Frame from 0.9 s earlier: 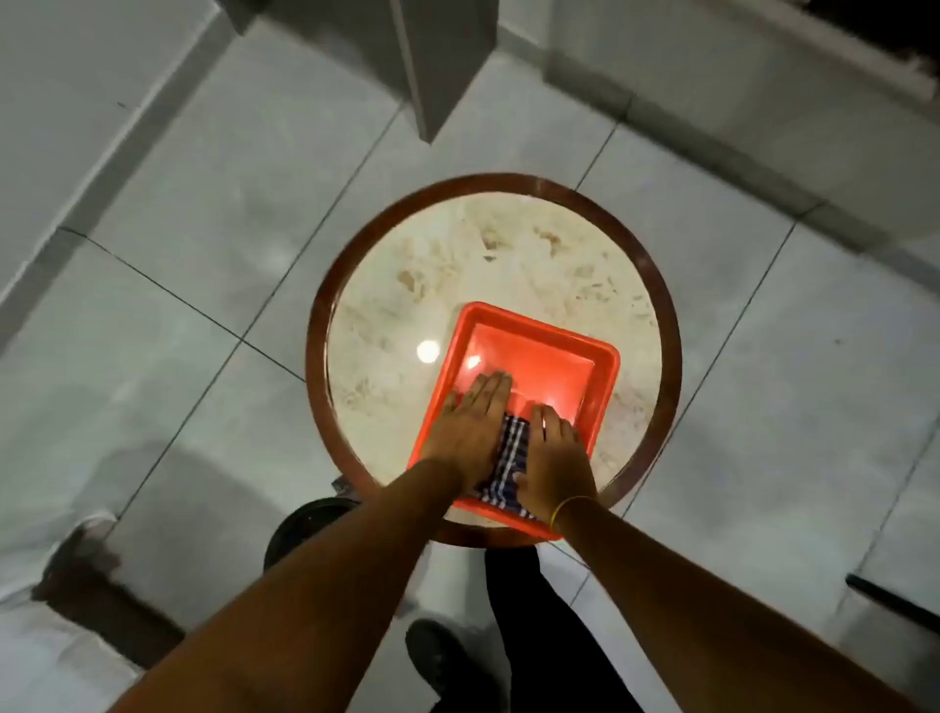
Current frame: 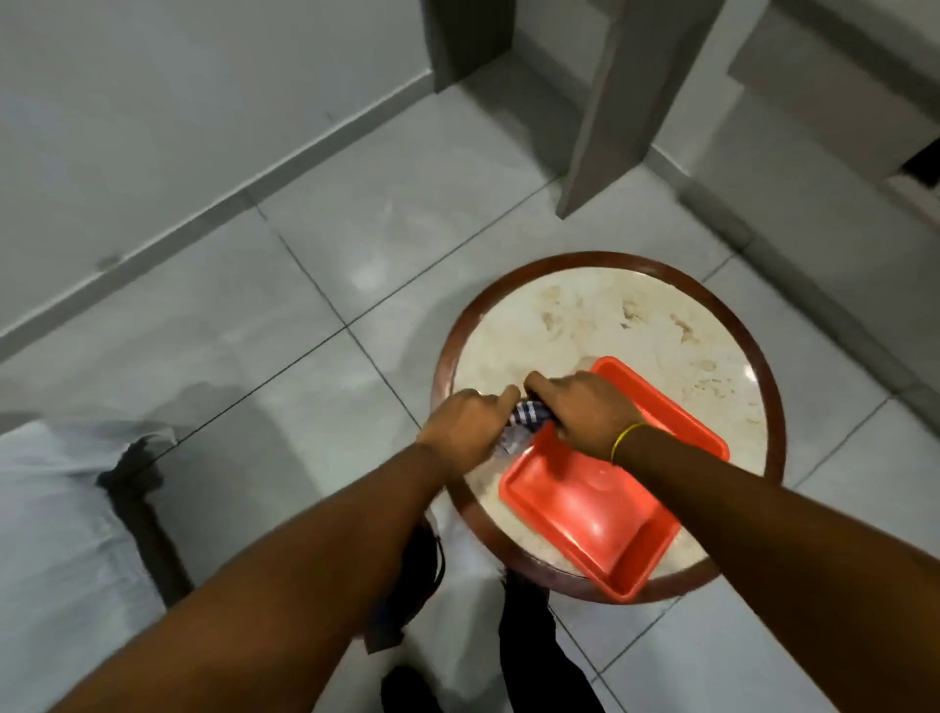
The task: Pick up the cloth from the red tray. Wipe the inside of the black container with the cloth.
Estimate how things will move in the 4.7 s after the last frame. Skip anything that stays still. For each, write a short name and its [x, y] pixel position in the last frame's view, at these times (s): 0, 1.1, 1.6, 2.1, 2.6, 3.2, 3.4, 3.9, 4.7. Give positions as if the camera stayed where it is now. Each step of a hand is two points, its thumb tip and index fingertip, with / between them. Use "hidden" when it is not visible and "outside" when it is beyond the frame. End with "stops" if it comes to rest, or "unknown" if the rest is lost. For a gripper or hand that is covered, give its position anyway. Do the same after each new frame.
blue and white checkered cloth: [526, 419] [358, 561] [357, 578] [360, 537] [413, 542] [325, 538] [334, 535] [409, 569] [369, 588]
left hand: [488, 423]/[503, 397] [298, 567]/[297, 558] [307, 560]/[320, 570] [299, 566]/[314, 580] [299, 568]/[310, 581] [311, 571]/[313, 571] [298, 569]/[308, 579] [305, 567]/[314, 579] [314, 560]/[320, 574]
right hand: [557, 417]/[541, 392] [342, 571]/[350, 524] [340, 612]/[320, 565] [334, 539]/[350, 498] [407, 535]/[440, 517] [293, 573]/[304, 552] [303, 557]/[313, 529] [403, 563]/[439, 546] [335, 615]/[334, 561]

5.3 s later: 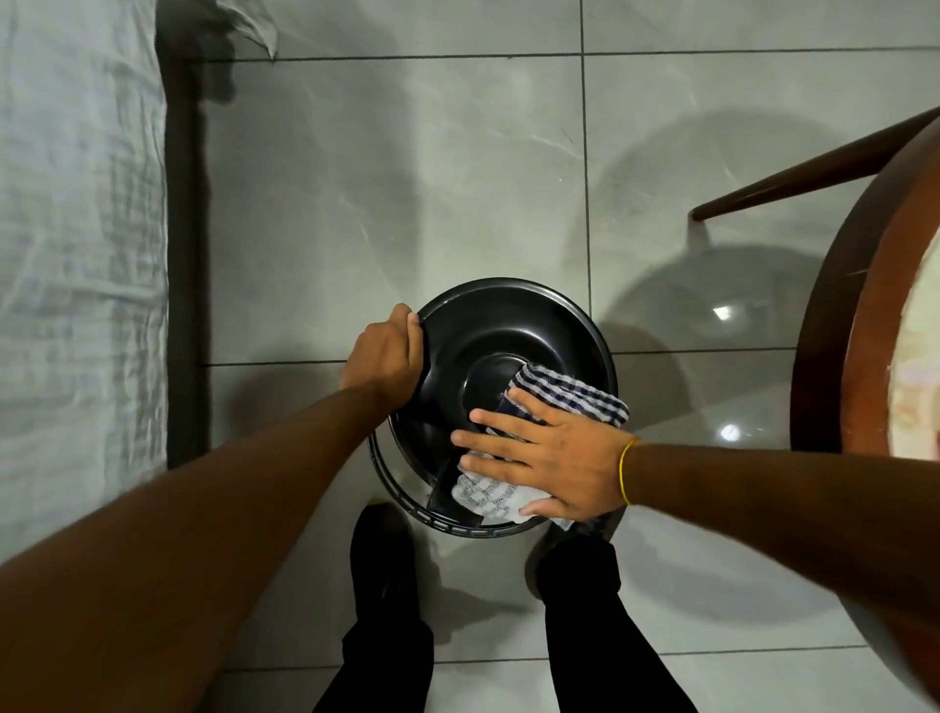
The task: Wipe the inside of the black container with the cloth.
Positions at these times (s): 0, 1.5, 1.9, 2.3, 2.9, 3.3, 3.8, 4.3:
blue and white checkered cloth: [540, 441] [545, 343] [484, 324] [561, 368] [502, 478] [576, 392] [494, 355] [496, 371]
left hand: [412, 313]/[410, 335] [422, 312]/[412, 337] [423, 324]/[419, 322] [429, 311]/[414, 336] [435, 316]/[420, 339] [435, 320]/[424, 342] [435, 347]/[427, 336] [507, 284]/[496, 291]
right hand: [518, 499]/[467, 442] [525, 327]/[574, 275] [426, 317]/[456, 271] [543, 344]/[595, 313] [464, 462]/[551, 460] [560, 363]/[623, 362] [430, 352]/[466, 299] [525, 316]/[543, 306]

